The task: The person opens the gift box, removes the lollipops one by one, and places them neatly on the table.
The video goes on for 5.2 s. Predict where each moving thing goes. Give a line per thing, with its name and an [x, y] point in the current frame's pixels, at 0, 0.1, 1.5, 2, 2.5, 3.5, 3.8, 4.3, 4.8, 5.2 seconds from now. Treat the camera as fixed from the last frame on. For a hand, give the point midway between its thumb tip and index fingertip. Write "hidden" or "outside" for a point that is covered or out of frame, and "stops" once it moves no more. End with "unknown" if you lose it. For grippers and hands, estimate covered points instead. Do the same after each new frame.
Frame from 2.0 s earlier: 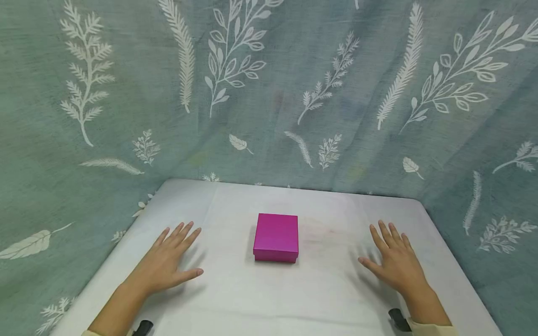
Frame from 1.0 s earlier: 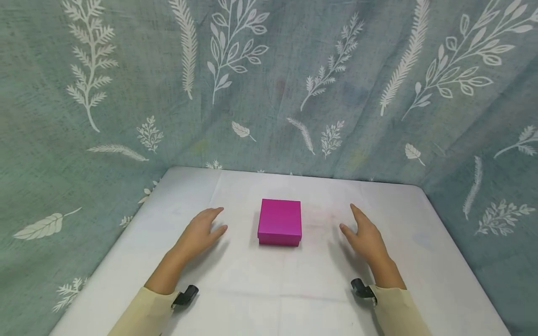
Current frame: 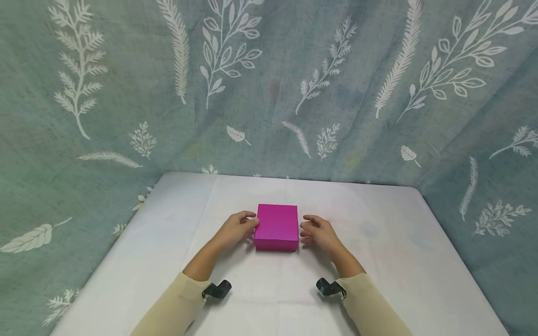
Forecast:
magenta gift box lid: [277, 223] [276, 223] [278, 219] [281, 213] [293, 212] [319, 225] [329, 232] [351, 246] [365, 254] [371, 256]
left hand: [248, 217] [249, 217] [250, 214] [252, 207] [261, 206] [288, 222] [295, 223] [320, 243] [333, 252] [340, 254]
right hand: [292, 219] [290, 220] [286, 217] [293, 210] [303, 208] [331, 221] [339, 227] [358, 231] [371, 240] [378, 242]

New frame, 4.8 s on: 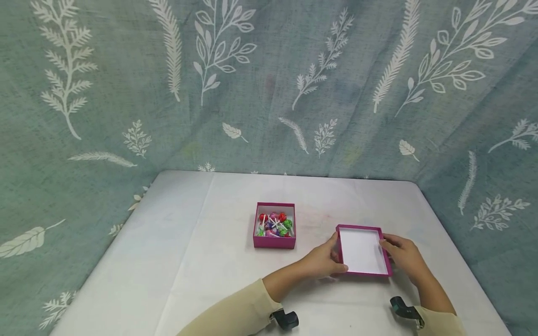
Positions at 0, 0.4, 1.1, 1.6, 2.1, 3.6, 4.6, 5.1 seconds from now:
magenta gift box lid: [363, 251] [369, 253] [376, 253] stops
left hand: [331, 249] [338, 251] [345, 250] [347, 251] [347, 250] [277, 226] [274, 216] [275, 218]
right hand: [369, 237] [376, 239] [382, 239] [383, 239] [382, 242] [305, 214] [283, 220] [278, 225]

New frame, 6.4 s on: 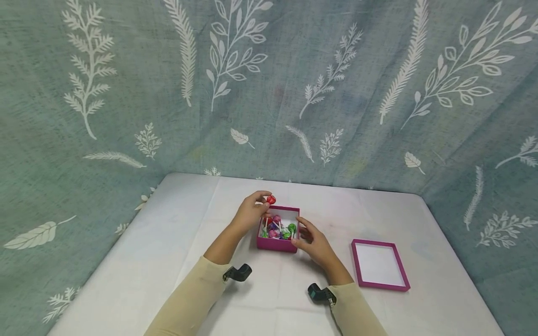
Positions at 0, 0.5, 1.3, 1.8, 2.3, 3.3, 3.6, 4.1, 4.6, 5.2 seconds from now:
red lollipop: [271, 201] [268, 204] [253, 209] [243, 215] stops
left hand: [260, 198] [257, 201] [247, 207] [238, 214] [240, 213] [240, 213] [239, 212] [243, 206] [260, 207] [278, 213]

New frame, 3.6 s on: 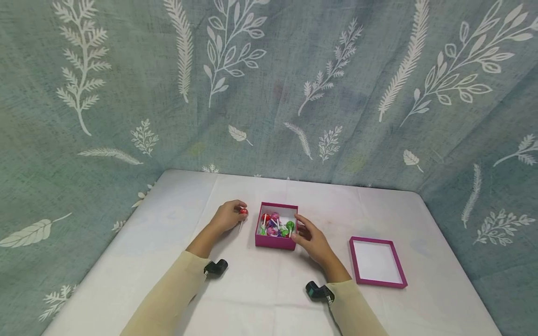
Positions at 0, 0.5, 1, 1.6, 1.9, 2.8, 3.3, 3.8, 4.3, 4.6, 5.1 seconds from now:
left hand: [237, 210] [241, 204] [258, 205] [276, 210] [282, 219] stops

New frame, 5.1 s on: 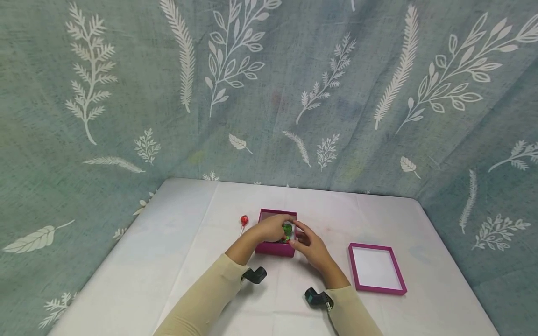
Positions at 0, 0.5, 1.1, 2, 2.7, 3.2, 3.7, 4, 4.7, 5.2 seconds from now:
green lollipop: [288, 229] [288, 220] [283, 216] hidden [274, 216] [256, 214] [239, 215] [235, 216] [232, 217] [231, 217]
left hand: [280, 228] [278, 220] [280, 216] [278, 217] [268, 214] [250, 212] [234, 214] [229, 215] stops

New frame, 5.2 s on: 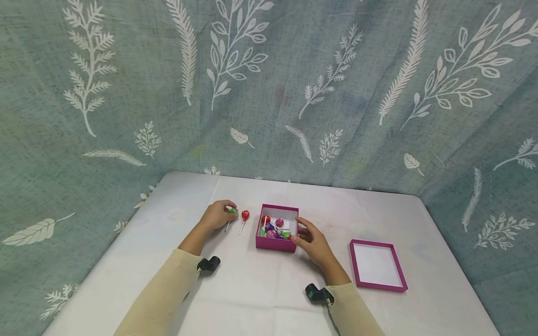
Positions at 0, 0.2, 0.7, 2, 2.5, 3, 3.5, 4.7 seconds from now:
left hand: [227, 211] [227, 211] [226, 211] [269, 205] [277, 216] [277, 220] [280, 224] [281, 214]

